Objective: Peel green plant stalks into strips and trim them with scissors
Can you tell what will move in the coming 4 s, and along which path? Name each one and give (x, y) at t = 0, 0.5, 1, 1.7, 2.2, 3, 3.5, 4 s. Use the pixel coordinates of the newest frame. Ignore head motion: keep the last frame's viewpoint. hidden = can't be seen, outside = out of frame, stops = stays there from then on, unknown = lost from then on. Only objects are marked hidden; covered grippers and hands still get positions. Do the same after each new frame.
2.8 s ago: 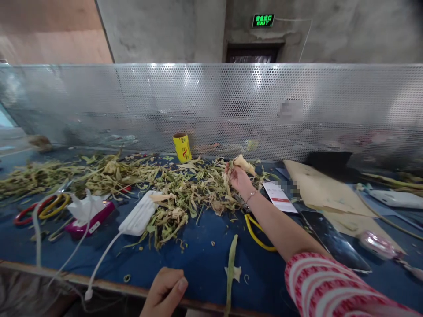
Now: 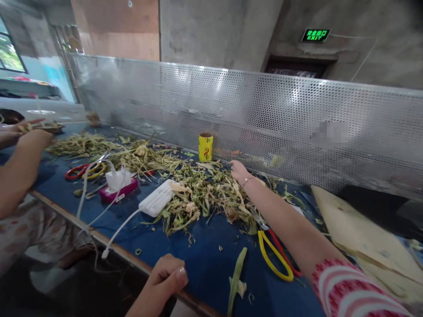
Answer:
thin pale stalk strip: (208, 166) (207, 162) (232, 159) (328, 221) (297, 211) (299, 215) (318, 226) (297, 239)

